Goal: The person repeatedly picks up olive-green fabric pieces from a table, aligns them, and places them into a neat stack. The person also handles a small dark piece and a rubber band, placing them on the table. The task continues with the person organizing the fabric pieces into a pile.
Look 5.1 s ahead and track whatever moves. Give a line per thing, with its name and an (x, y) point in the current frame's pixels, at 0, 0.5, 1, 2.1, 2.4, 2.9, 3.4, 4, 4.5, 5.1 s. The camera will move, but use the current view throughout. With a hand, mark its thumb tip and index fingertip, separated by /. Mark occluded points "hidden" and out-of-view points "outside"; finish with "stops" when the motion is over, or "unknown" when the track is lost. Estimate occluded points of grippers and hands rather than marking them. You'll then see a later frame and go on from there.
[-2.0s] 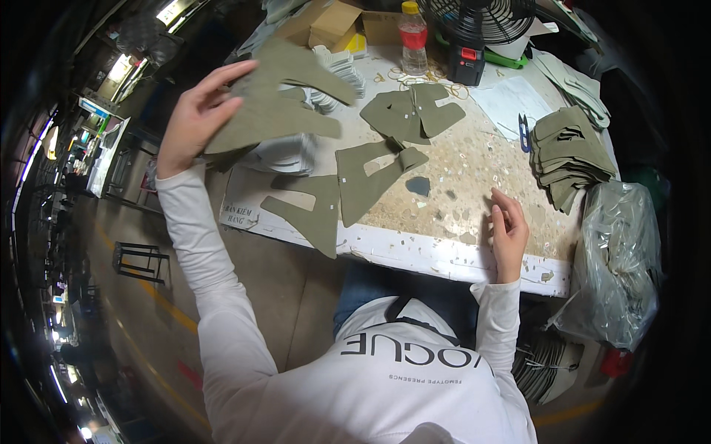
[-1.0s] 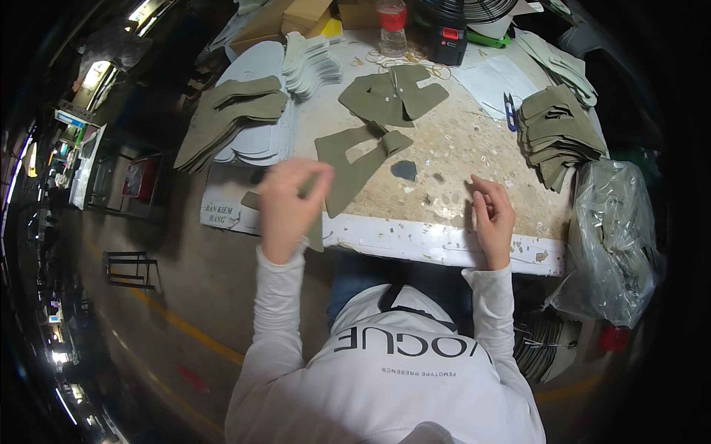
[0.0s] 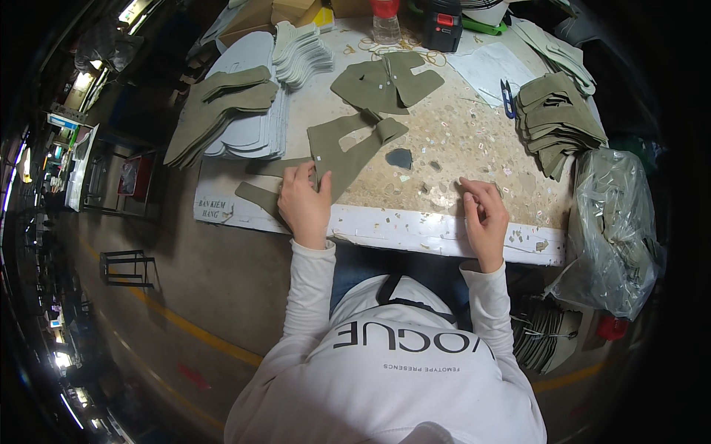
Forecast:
long-pronged olive fabric piece: (339, 153) (339, 153) (347, 157) (480, 209) (472, 212) (477, 201) stops
long-pronged olive fabric piece: (269, 186) (269, 186) (269, 186) (269, 186) (269, 186) (269, 186) (297, 195) (303, 202) (311, 215) (408, 200)
left hand: (326, 175)/(311, 167) (328, 182)/(317, 170) (327, 180)/(319, 151) (451, 228)/(459, 183) (424, 224)/(429, 190) (306, 246)/(302, 221) (298, 236)/(294, 226) (301, 225)/(301, 215) (321, 247)/(343, 251) (333, 171)/(352, 147)
right hand: (469, 195)/(463, 182) (465, 197)/(459, 183) (438, 219)/(432, 202) (546, 190)/(518, 158) (562, 200)/(562, 173) (444, 222)/(440, 203) (430, 220)/(427, 203) (431, 218)/(424, 199) (325, 230)/(317, 193) (417, 240)/(419, 194)

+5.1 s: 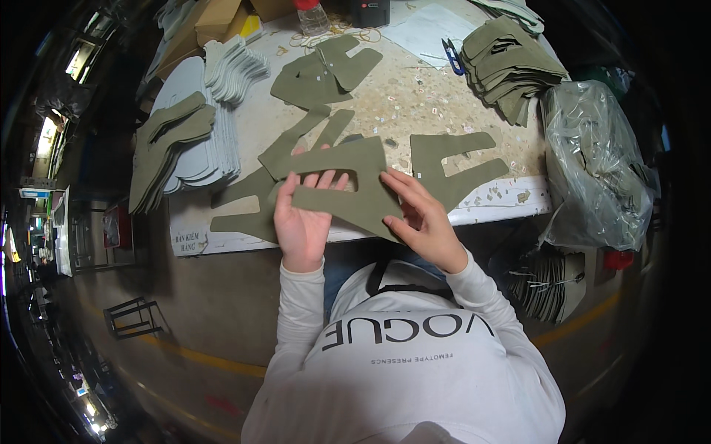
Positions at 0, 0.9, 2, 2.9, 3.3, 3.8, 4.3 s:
long-pronged olive fabric piece: (441, 172) (434, 180) (435, 198) stops
long-pronged olive fabric piece: (367, 186) (382, 191) (387, 200) stops
short notched olive fabric piece: (303, 84) (303, 84) (303, 84) (299, 79) (291, 71) (356, 146) (378, 186)
short notched olive fabric piece: (349, 63) (349, 63) (349, 63) (349, 62) (374, 49) (449, 135) (422, 180)
left hand: (287, 177)/(302, 147) (398, 245)/(408, 230) (262, 129)/(262, 119) (264, 71)/(255, 71) (266, 65)/(270, 52) (351, 178)/(335, 137) (376, 227)/(368, 197)
right hand: (390, 223)/(380, 177) (428, 246)/(418, 228) (418, 172)/(413, 149) (370, 56)/(376, 50) (379, 26)/(371, 21) (472, 136)/(466, 110) (443, 213)/(444, 181)

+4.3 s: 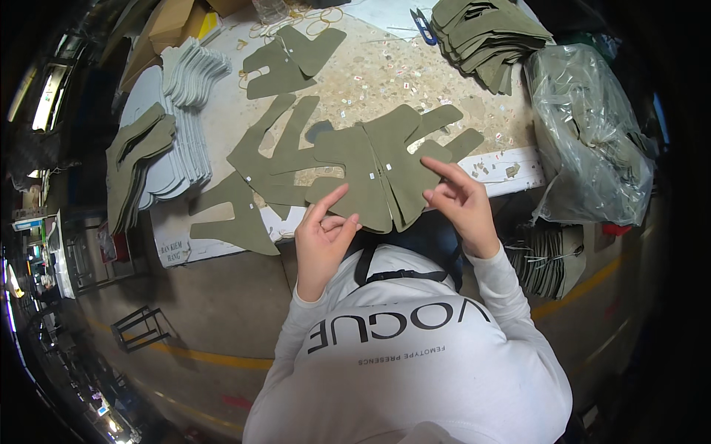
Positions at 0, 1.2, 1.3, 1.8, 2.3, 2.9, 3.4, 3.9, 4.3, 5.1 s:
long-pronged olive fabric piece: (439, 150) (432, 183) (429, 182) (309, 203) (311, 204) (314, 209) (294, 222) (300, 213) (312, 213) (307, 178)
long-pronged olive fabric piece: (300, 178) (300, 178) (300, 178) (300, 178) (367, 180) (441, 164) (339, 185) (360, 184) (434, 146) (291, 182)
short notched olive fabric piece: (353, 172) (353, 161) (353, 161) (353, 161) (377, 177) (438, 158) (327, 180) (352, 174) (441, 141) (280, 183)
short notched olive fabric piece: (400, 161) (416, 164) (412, 166) (285, 196) (285, 197) (285, 203) (273, 211) (285, 201) (286, 211) (272, 198)
left hand: (355, 216)/(344, 185) (409, 187)/(408, 139) (397, 191)/(404, 142) (275, 210)/(271, 171) (278, 212)/(268, 174) (269, 220)/(256, 187) (253, 232)/(244, 212) (269, 218)/(262, 190) (275, 235)/(266, 203) (274, 223)/(260, 196)
right hand: (425, 195)/(424, 160) (425, 229)/(418, 207) (429, 220)/(423, 200) (394, 180)/(395, 135) (407, 186)/(404, 136) (460, 156)/(434, 108) (361, 177)/(333, 125) (383, 179)/(359, 148) (463, 140)/(442, 102) (283, 217)/(260, 188)

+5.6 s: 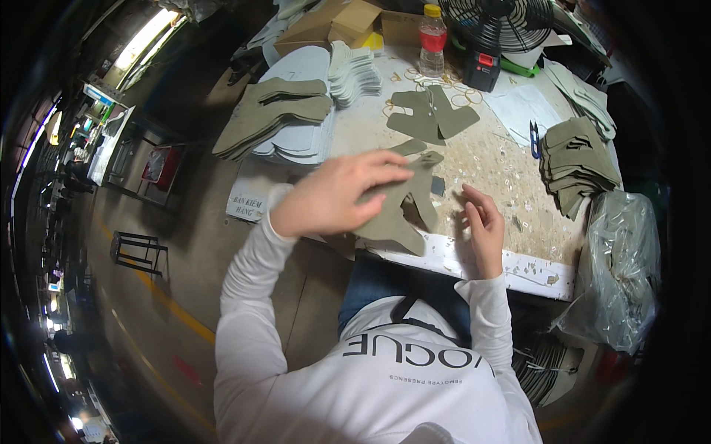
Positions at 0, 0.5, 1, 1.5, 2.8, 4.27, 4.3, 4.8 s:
long-pronged olive fabric piece: (389, 211) (263, 103) hidden hidden hidden hidden hidden hidden
long-pronged olive fabric piece: (389, 211) (263, 101) hidden hidden hidden hidden hidden hidden
short notched olive fabric piece: (389, 216) (260, 96) (273, 103) stops
short notched olive fabric piece: (387, 213) (260, 101) hidden hidden hidden hidden hidden hidden
long-pronged olive fabric piece: (387, 174) (387, 174) (387, 174) (396, 185) (493, 230) (478, 240) stops
long-pronged olive fabric piece: (339, 242) (339, 242) (339, 242) (339, 242) (343, 200) (443, 228) stops
left hand: (374, 197)/(407, 173) (235, 114)/(245, 85) (239, 125)/(234, 113) (384, 195)/(375, 171) (342, 232)/(337, 217) (407, 223)/(408, 211) (394, 196)/(393, 185) (403, 127)/(388, 122)
right hand: (467, 204)/(465, 185) (466, 211)/(462, 192) (464, 211)/(461, 194) (419, 242)/(407, 231) (519, 232)/(523, 213) (492, 254)/(494, 248) (501, 240)/(502, 234) (461, 120)/(472, 119)

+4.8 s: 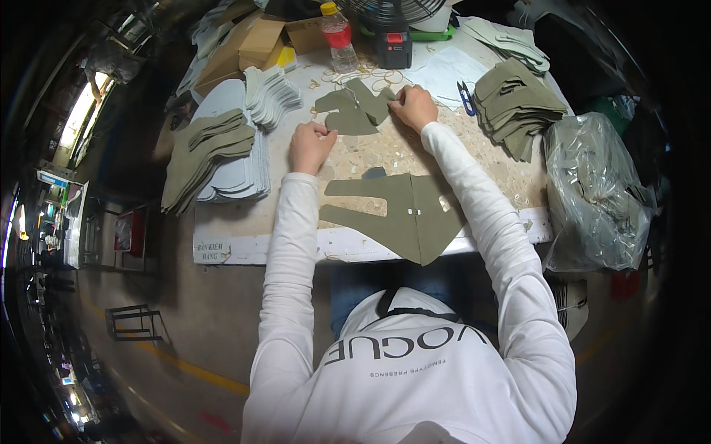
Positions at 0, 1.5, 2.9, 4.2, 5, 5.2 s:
long-pronged olive fabric piece: (435, 216) (435, 216) (458, 217) (323, 230) stops
long-pronged olive fabric piece: (397, 216) (397, 216) (397, 216) (425, 221) (394, 202) (381, 209)
short notched olive fabric piece: (347, 113) (387, 195) (399, 196) (435, 214) (392, 198) (380, 204)
short notched olive fabric piece: (374, 103) (444, 192) (451, 206) (315, 222) stops
left hand: (334, 130)/(319, 129) (393, 230)/(382, 205) (433, 225)/(446, 198) (300, 233)/(303, 201) (282, 239)/(282, 220) (283, 241)/(284, 223)
right hand: (389, 104)/(400, 100) (444, 232)/(447, 205) (452, 262)/(451, 239) (460, 221)/(459, 183) (415, 189)/(393, 150) (405, 199)/(391, 167)

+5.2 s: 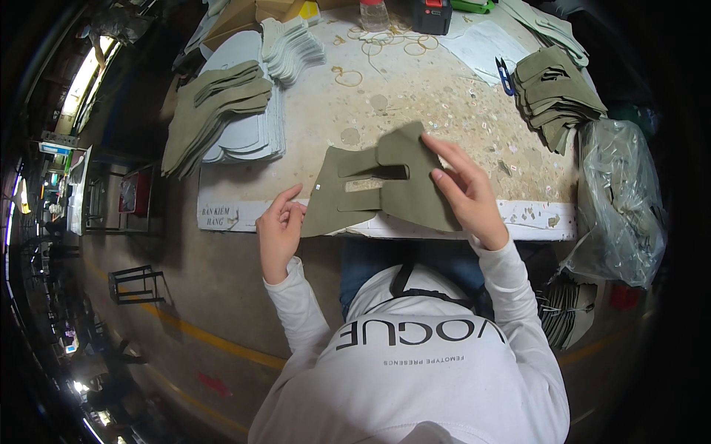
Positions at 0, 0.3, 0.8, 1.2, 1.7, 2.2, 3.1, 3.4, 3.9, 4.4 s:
long-pronged olive fabric piece: (339, 194) (341, 191) (349, 200) (374, 169) (359, 188) (212, 79) hidden hidden hidden hidden
long-pronged olive fabric piece: (413, 183) (421, 185) (514, 171) (363, 170) (360, 188) (216, 78) hidden hidden hidden hidden
short notched olive fabric piece: (413, 178) (421, 181) (513, 164) (358, 167) (354, 187) (212, 77) (211, 109) (211, 111) (207, 108) (210, 102)
short notched olive fabric piece: (331, 191) (337, 187) (339, 198) (344, 186) (353, 190) (213, 79) hidden hidden hidden hidden
left hand: (297, 207)/(298, 187) (319, 199)/(321, 173) (324, 212)/(325, 181) (332, 204)/(332, 176) (330, 205)/(340, 169) (179, 104)/(208, 56) (174, 132)/(175, 142) (176, 130)/(183, 143) (183, 122)/(193, 123) (192, 110)/(213, 106)
right hand: (438, 175)/(426, 137) (444, 190)/(435, 162) (518, 168)/(506, 130) (351, 202)/(343, 169) (405, 161)/(395, 139) (430, 162)/(420, 143) (418, 174)/(411, 156) (412, 175)/(404, 156) (402, 172)/(396, 158) (398, 174)/(391, 161)

